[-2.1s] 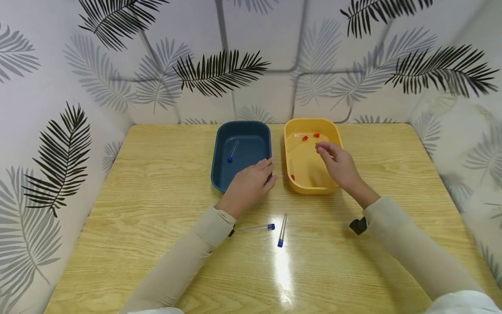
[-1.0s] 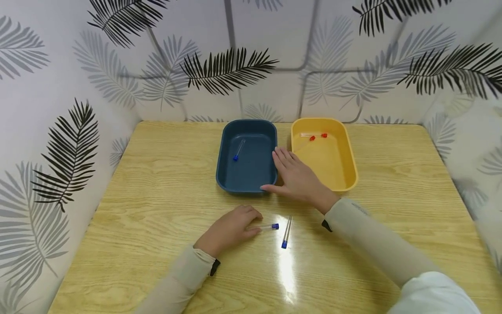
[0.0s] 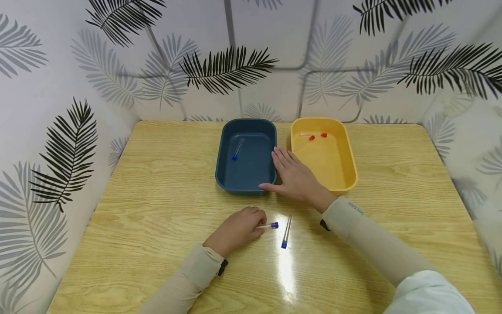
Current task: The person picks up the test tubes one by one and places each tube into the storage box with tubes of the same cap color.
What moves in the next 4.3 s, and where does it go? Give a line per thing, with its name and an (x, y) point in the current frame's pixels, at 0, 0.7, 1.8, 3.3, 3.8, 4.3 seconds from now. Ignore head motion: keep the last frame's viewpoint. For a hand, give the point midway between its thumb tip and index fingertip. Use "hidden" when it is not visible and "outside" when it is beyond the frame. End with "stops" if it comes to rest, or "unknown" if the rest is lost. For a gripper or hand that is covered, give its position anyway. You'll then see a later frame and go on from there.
clear test tube with blue cap: (264, 226) (257, 218) (245, 155) (269, 166) (264, 167) (257, 168)
left hand: (264, 222) (257, 214) (249, 155) (268, 164) (262, 155) (247, 155)

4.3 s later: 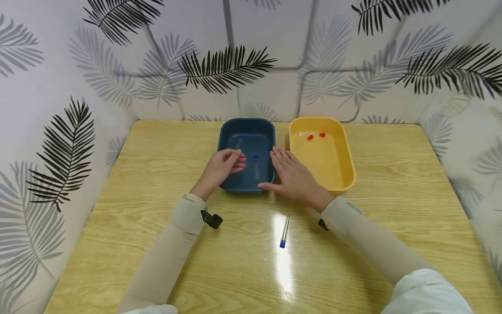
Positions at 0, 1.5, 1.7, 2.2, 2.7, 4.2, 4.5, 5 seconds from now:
clear test tube with blue cap: (285, 231) (285, 231) (285, 231) (288, 232) (290, 232) (280, 225) (276, 215) (259, 177)
left hand: (246, 155) (278, 220) (283, 222) (289, 225) (291, 226) (283, 221) (279, 212) (261, 175)

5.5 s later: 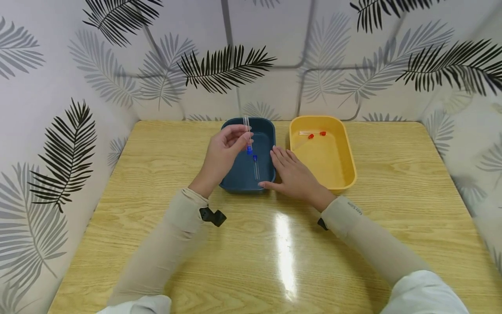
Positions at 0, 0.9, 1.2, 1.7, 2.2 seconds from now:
clear test tube with blue cap: (248, 135) (253, 121) (255, 125) (259, 132) hidden
left hand: (251, 135) (256, 122) (258, 126) (261, 132) unknown

